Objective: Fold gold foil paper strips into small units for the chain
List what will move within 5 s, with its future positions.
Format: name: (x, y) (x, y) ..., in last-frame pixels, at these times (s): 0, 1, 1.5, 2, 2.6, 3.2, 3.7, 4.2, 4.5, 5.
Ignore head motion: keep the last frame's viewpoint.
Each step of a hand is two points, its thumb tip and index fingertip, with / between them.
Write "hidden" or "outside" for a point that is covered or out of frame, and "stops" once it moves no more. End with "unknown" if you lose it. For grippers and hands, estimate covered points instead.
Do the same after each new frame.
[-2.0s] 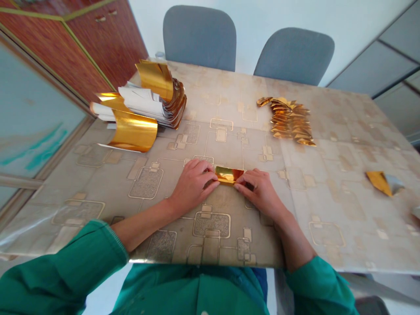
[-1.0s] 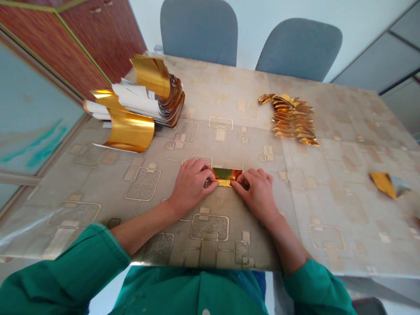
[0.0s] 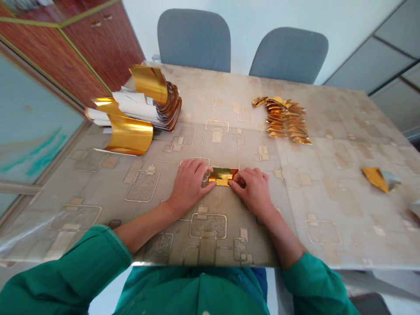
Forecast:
left hand: (214, 179)/(211, 173) (221, 217)/(228, 185) (222, 217)/(228, 185) (212, 213)/(219, 186) (214, 205)/(217, 187) (211, 206)/(215, 187) (212, 199)/(215, 188) (216, 186)/(217, 186) (215, 189)/(217, 192) (215, 194)/(212, 196)
right hand: (232, 180)/(236, 185) (233, 178)/(237, 180) (230, 183)/(228, 183) (229, 181)/(229, 181) (233, 178)/(234, 181) (236, 180)/(235, 179) (242, 172)/(237, 168) (236, 172)/(235, 176) (235, 176)/(233, 177) (233, 188)/(228, 188)

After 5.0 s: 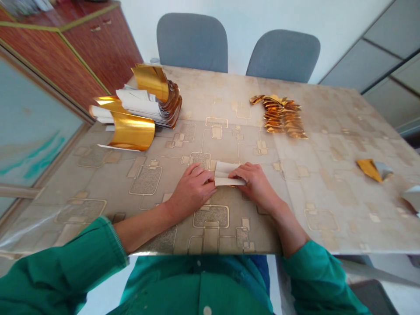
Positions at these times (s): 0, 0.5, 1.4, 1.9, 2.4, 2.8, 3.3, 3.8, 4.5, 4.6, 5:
left hand: (216, 186)/(213, 188) (215, 186)/(214, 187) (219, 192)/(222, 185) (211, 190)/(219, 185) (220, 189)/(224, 182) (219, 186)/(223, 182) (214, 176)/(216, 167) (218, 170)/(227, 158) (215, 167)/(222, 153) (218, 169)/(225, 160) (220, 167)/(222, 151)
right hand: (234, 181)/(229, 181) (235, 189)/(226, 183) (251, 189)/(237, 181) (251, 185)/(238, 179) (233, 182)/(223, 179) (236, 179)/(230, 175) stops

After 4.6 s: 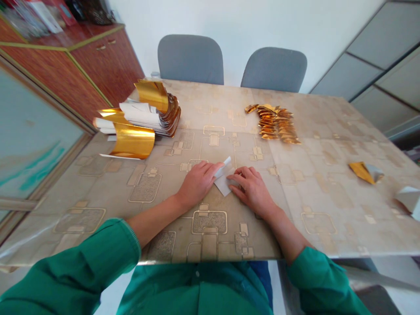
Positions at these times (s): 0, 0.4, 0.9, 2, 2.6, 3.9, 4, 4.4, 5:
left hand: (216, 175)/(223, 166) (218, 173)/(220, 157) (220, 175)/(223, 175) (217, 192)/(224, 179) (220, 194)/(228, 182) (215, 175)/(222, 169) (215, 172)/(222, 167) (212, 186)/(221, 182) (217, 192)/(226, 187)
right hand: (231, 186)/(228, 180) (231, 186)/(227, 180) (231, 186)/(227, 179) (231, 185)/(228, 171) (233, 177)/(224, 172) (230, 180)/(229, 177) (229, 180)/(230, 177) (230, 181)/(230, 177) (232, 181)/(226, 182)

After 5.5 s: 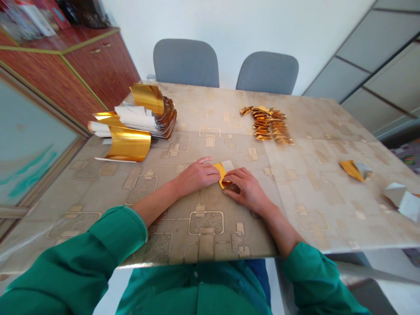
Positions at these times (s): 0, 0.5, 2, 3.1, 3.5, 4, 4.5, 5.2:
left hand: (218, 179)/(219, 181) (222, 184)/(225, 179) (225, 178)/(222, 178) (223, 178)/(220, 178) (221, 176)/(218, 178) (218, 177)/(215, 173) (217, 176)/(214, 175) (219, 183)/(227, 182)
right hand: (224, 189)/(223, 185) (226, 186)/(222, 186) (230, 183)/(233, 186) (231, 182)/(231, 180) stops

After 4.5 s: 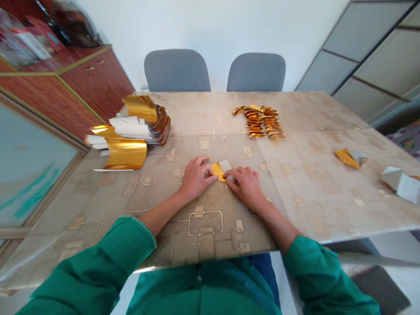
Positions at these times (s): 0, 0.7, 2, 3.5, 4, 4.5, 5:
left hand: (214, 176)/(211, 176) (216, 183)/(225, 181) (212, 184)/(220, 183) (218, 187)/(219, 185) (217, 182)/(218, 180) (215, 190)/(219, 186) (214, 190)/(220, 184)
right hand: (228, 180)/(225, 178) (227, 180)/(226, 177) (225, 179)/(224, 178) (225, 192)/(221, 182) (224, 188)/(221, 181) (225, 182)/(225, 183) (223, 179)/(227, 181)

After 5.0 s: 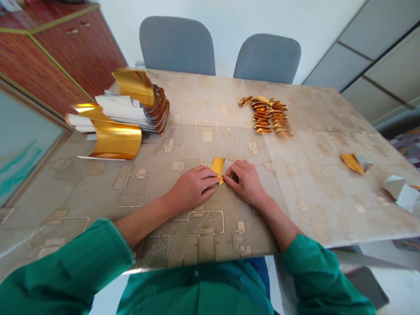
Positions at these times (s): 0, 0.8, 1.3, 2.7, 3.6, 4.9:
left hand: (215, 188)/(222, 182) (217, 191)/(222, 185) (214, 189)/(220, 183) (212, 189)/(212, 185) (208, 181)/(210, 181) (217, 190)/(211, 181)
right hand: (225, 176)/(229, 179) (224, 174)/(228, 177) (231, 172)/(234, 174) (232, 181)/(219, 167) (222, 179)/(210, 173) (221, 185)/(222, 181)

